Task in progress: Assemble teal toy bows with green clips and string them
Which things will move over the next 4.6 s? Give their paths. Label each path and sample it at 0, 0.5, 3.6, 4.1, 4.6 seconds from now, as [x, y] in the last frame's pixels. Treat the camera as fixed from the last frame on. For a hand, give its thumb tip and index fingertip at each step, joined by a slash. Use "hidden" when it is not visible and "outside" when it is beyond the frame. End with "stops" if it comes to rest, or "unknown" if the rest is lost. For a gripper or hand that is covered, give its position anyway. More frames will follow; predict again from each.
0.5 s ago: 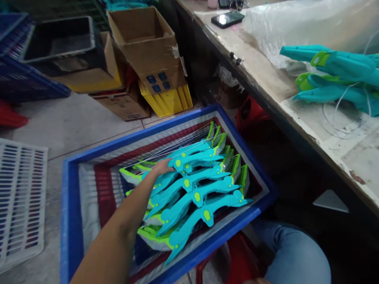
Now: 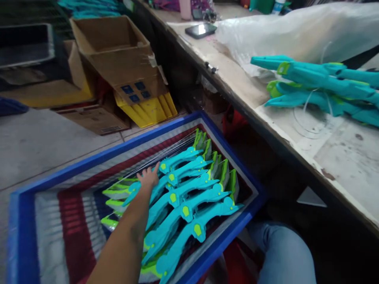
left hand: [157, 174]/[159, 164] [203, 201]/[205, 193] unknown

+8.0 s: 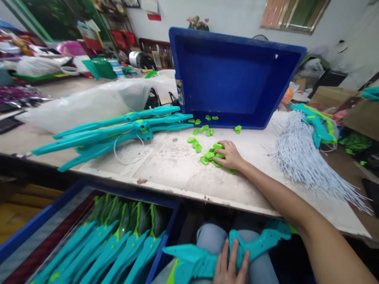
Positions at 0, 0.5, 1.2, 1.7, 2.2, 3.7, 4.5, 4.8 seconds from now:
teal and green toy bow: [241, 250] [247, 258] [250, 255] [252, 259] [252, 257] [251, 258] outside [261, 280]
handful of green clips: [213, 155] [233, 169] stops
small green clip: hidden [248, 186] [272, 206] [256, 261] [253, 253] [249, 240] hidden hidden
small green clip: hidden hidden hidden hidden hidden [239, 179] outside outside
right hand: [213, 158]/[213, 152] [248, 191]/[247, 189] [275, 208]/[265, 202] [260, 271]/[252, 262] [251, 261]/[249, 233] [240, 184]/[240, 178] outside outside

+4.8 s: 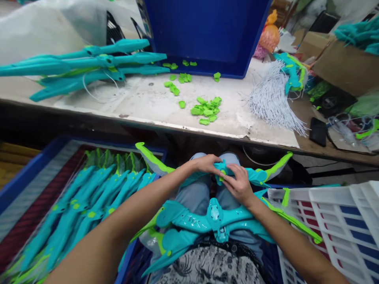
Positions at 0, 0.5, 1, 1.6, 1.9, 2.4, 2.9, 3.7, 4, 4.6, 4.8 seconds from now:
teal and green toy bow: [220, 170] [221, 170] [209, 167] [208, 167] [208, 167] [207, 167] [208, 167] [212, 165] [210, 168] [213, 166] [213, 164]
small green clip: [221, 175] [220, 174] [209, 166] [209, 165] [209, 165] [207, 166] [208, 166] [210, 166] [210, 166] [213, 165] hidden
white bow string: hidden hidden [289, 128] [289, 164] [311, 176] [301, 170] [300, 170] [266, 181] [222, 174] [232, 198] [206, 197]
left hand: [223, 177]/[219, 170] [222, 176]/[218, 171] [202, 173]/[215, 169] [244, 193]/[248, 184] [260, 205]/[260, 200] [276, 188]/[279, 191] [288, 189]/[283, 192] [237, 169]/[238, 169] [153, 153]/[148, 161] [179, 189]/[182, 191] [147, 187]/[153, 189]
right hand: [224, 180]/[222, 176] [217, 179]/[221, 164] [284, 131]/[282, 131] [285, 184]/[282, 184] [299, 196]/[296, 197] [288, 189]/[285, 189] [285, 186]/[283, 186] [287, 192]/[297, 175] [286, 185]/[289, 169] [189, 182]/[180, 171] [193, 172]/[185, 163]

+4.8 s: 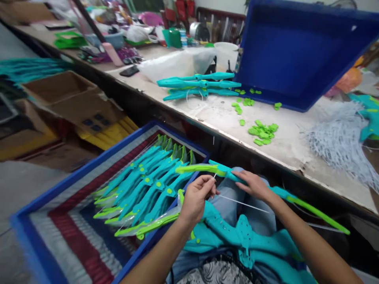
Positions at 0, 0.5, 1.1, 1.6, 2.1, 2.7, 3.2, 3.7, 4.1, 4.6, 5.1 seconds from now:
teal and green toy bow: [252, 183] [251, 184] [252, 185] [236, 189] [228, 188] [239, 197] [246, 198] [245, 200] [246, 199] [249, 197] [251, 201]
small green clip: hidden hidden hidden hidden hidden [240, 193] [246, 195] [245, 196] [247, 196] [250, 194] [214, 190]
white bow string: [261, 210] [241, 189] [240, 189] [228, 204] [223, 200] [230, 208] [246, 220] [244, 218] [257, 228] [257, 226] [248, 213]
left hand: [217, 179]/[215, 183] [198, 149]/[198, 154] [200, 147]/[195, 144] [191, 168]/[190, 164] [190, 177]/[190, 175] [179, 165]/[179, 168] [179, 165]/[182, 167] [176, 166]/[178, 167] [186, 167]/[187, 168] [189, 166]/[191, 168] [187, 163]/[190, 162]
right hand: [236, 183]/[230, 172] [239, 181]/[233, 173] [239, 184]/[233, 175] [193, 166]/[187, 163] [190, 165]/[195, 169] [185, 175]/[185, 177] [184, 164]/[179, 163] [180, 166]/[174, 166] [187, 165]/[185, 170] [191, 165]/[190, 168] [218, 179]/[218, 174]

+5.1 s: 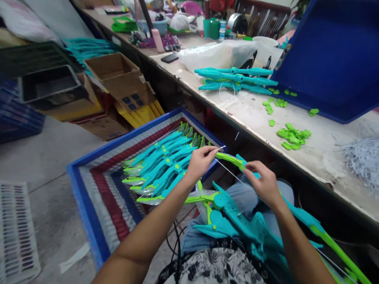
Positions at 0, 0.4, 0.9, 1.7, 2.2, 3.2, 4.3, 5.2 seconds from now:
teal and green toy bow: [278, 199] [280, 186] [191, 160] [178, 168] [187, 171] stops
teal and green toy bow: [259, 230] [259, 230] [259, 230] [268, 226] [269, 197] [272, 192] stops
small green clip: [241, 180] [217, 172] [191, 164] [177, 166] [187, 171] [187, 171] [187, 171] hidden
small green clip: hidden hidden hidden hidden hidden [312, 169] [273, 193] [272, 189]
white bow string: [272, 209] [287, 192] [172, 133] [178, 162] stops
left hand: [219, 150]/[221, 150] [263, 182]/[274, 179] [191, 161]/[190, 151] [183, 171]/[181, 169] [191, 149]/[190, 146] [265, 200]/[271, 180] [279, 189]/[274, 187] [265, 201]/[276, 192]
right hand: [244, 172]/[244, 167] [286, 198]/[280, 184] [266, 188]/[265, 177] [261, 229]/[255, 212] [267, 190]/[267, 178] [315, 163]/[316, 166] [273, 195]/[270, 191] [295, 147]/[294, 147]

